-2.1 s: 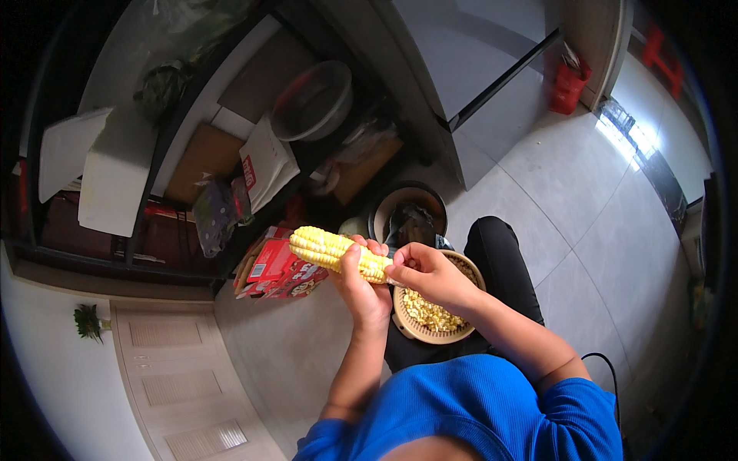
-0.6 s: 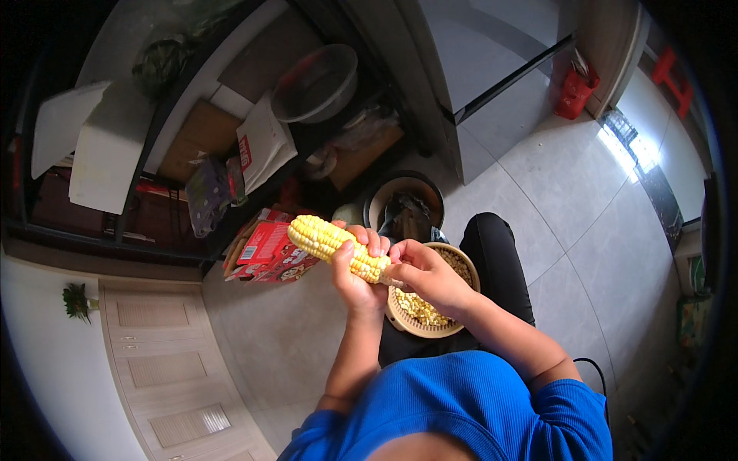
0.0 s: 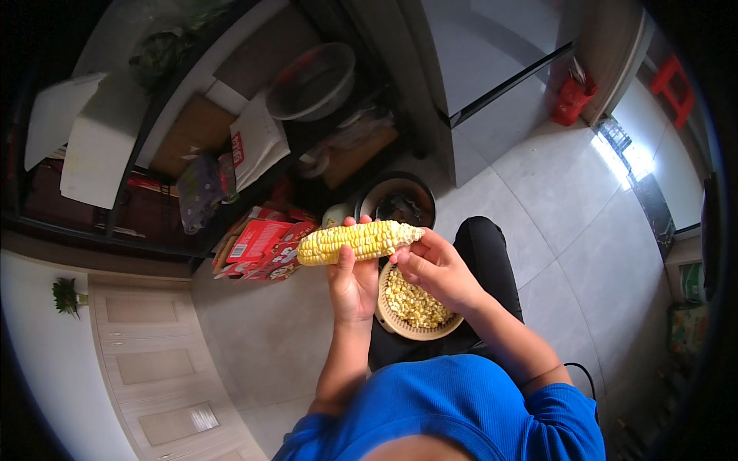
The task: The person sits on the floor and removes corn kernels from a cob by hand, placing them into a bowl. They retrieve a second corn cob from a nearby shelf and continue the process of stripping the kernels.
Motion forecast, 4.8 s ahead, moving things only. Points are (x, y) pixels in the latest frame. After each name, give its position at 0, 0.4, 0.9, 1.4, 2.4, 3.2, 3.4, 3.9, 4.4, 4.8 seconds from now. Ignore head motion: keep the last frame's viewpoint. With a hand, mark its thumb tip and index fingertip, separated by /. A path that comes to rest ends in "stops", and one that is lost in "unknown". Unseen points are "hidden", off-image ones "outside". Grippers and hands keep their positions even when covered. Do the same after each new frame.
yellow corn cob: (357, 242) (357, 248) (356, 247) (356, 248) (348, 258) (353, 254) (355, 253) (354, 253) (352, 250) (346, 250)
left hand: (341, 248)/(341, 220) (351, 257)/(342, 226) (354, 257)/(336, 225) (353, 259)/(338, 226) (345, 278)/(329, 233) (355, 270)/(332, 229) (356, 266)/(333, 228) (358, 266)/(332, 229) (347, 258)/(326, 224) (337, 257)/(317, 215)
right hand: (401, 253)/(396, 241) (403, 248)/(401, 238) (405, 255)/(396, 246) (401, 263)/(394, 258) (401, 270)/(388, 262) (400, 259)/(389, 249) (400, 264)/(390, 251) (403, 257)/(390, 246) (399, 261)/(387, 248) (396, 277)/(386, 267)

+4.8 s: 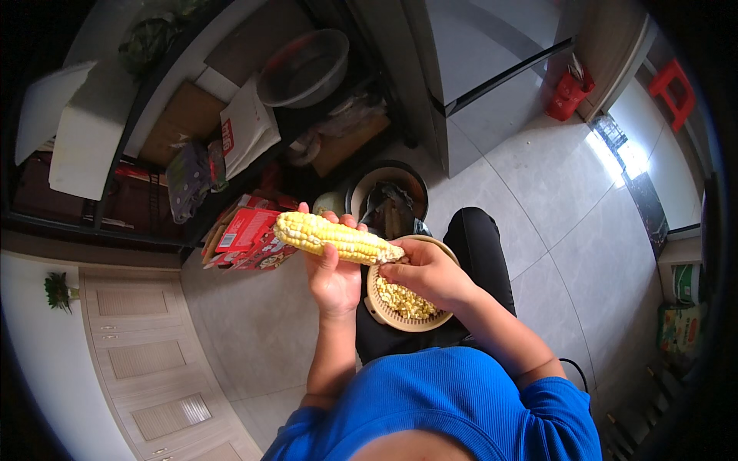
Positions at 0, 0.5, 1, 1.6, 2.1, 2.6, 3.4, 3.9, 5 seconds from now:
yellow corn cob: (338, 240) (347, 250) (340, 254) (338, 255) (337, 254) (334, 252) (334, 252) (336, 249) (344, 245)
left hand: (328, 247)/(307, 203) (338, 231)/(334, 218) (339, 248)/(324, 227) (339, 245)/(325, 227) (338, 240)/(325, 226) (336, 240)/(325, 224) (338, 240)/(324, 223) (333, 234)/(323, 220) (351, 228)/(340, 220)
right hand: (389, 267)/(378, 257) (407, 280)/(402, 275) (397, 266)/(386, 257) (392, 260)/(384, 253) (392, 259)/(382, 252) (391, 261)/(382, 252) (388, 266)/(382, 255) (388, 269)/(379, 255) (390, 265)/(383, 261)

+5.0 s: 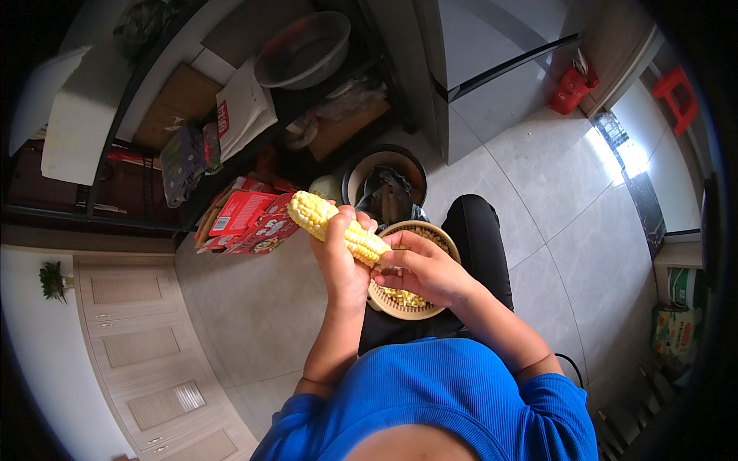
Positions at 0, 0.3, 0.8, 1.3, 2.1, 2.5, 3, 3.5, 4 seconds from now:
yellow corn cob: (340, 229) (355, 221) (358, 220) (357, 218) (356, 220) (353, 220) (349, 238) (345, 246) (341, 253)
left hand: (347, 212)/(336, 204) (351, 207)/(349, 201) (360, 206)/(355, 201) (360, 204)/(354, 198) (351, 208)/(353, 198) (356, 212)/(352, 200) (331, 220)/(349, 216) unknown
right hand: (387, 251)/(380, 247) (390, 251)/(388, 238) (398, 248)/(386, 238) (396, 241)/(387, 235) (404, 244)/(405, 235) (399, 251)/(404, 243) (419, 234)/(408, 237) (413, 241)/(406, 247) (391, 191)/(392, 183)

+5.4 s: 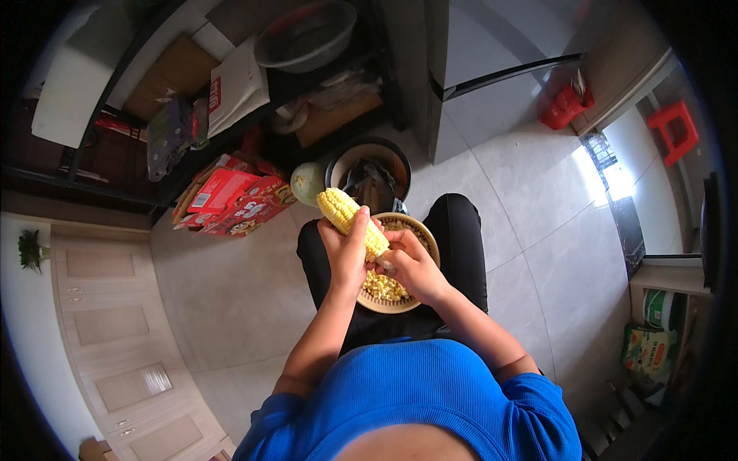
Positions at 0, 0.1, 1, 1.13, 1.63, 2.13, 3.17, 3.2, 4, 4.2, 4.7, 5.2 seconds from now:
left hand: (363, 209)/(350, 208) (369, 211)/(354, 211) (375, 208)/(361, 214) (376, 208)/(365, 213) (379, 210)/(361, 208) (365, 217)/(363, 216) (371, 213)/(356, 211) (371, 214)/(356, 211) (377, 208)/(358, 206) stops
right hand: (385, 250)/(381, 238) (389, 249)/(384, 240) (390, 248)/(386, 238) (388, 247)/(386, 238) (385, 251)/(382, 238) (396, 250)/(389, 248) (382, 257)/(379, 244) (382, 257)/(379, 245) (379, 261)/(377, 242) (377, 262)/(379, 244) (380, 262)/(371, 250) (377, 256)/(372, 249)

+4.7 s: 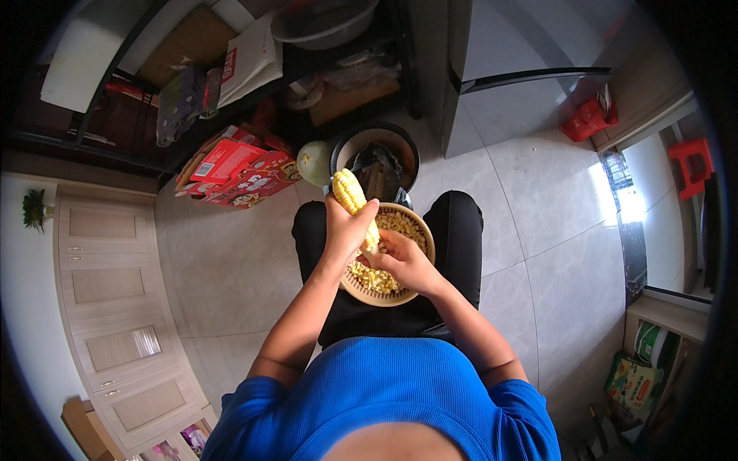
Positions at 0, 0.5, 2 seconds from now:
right hand: (372, 253)/(365, 239) (371, 246)/(366, 238) (385, 245)/(376, 237)

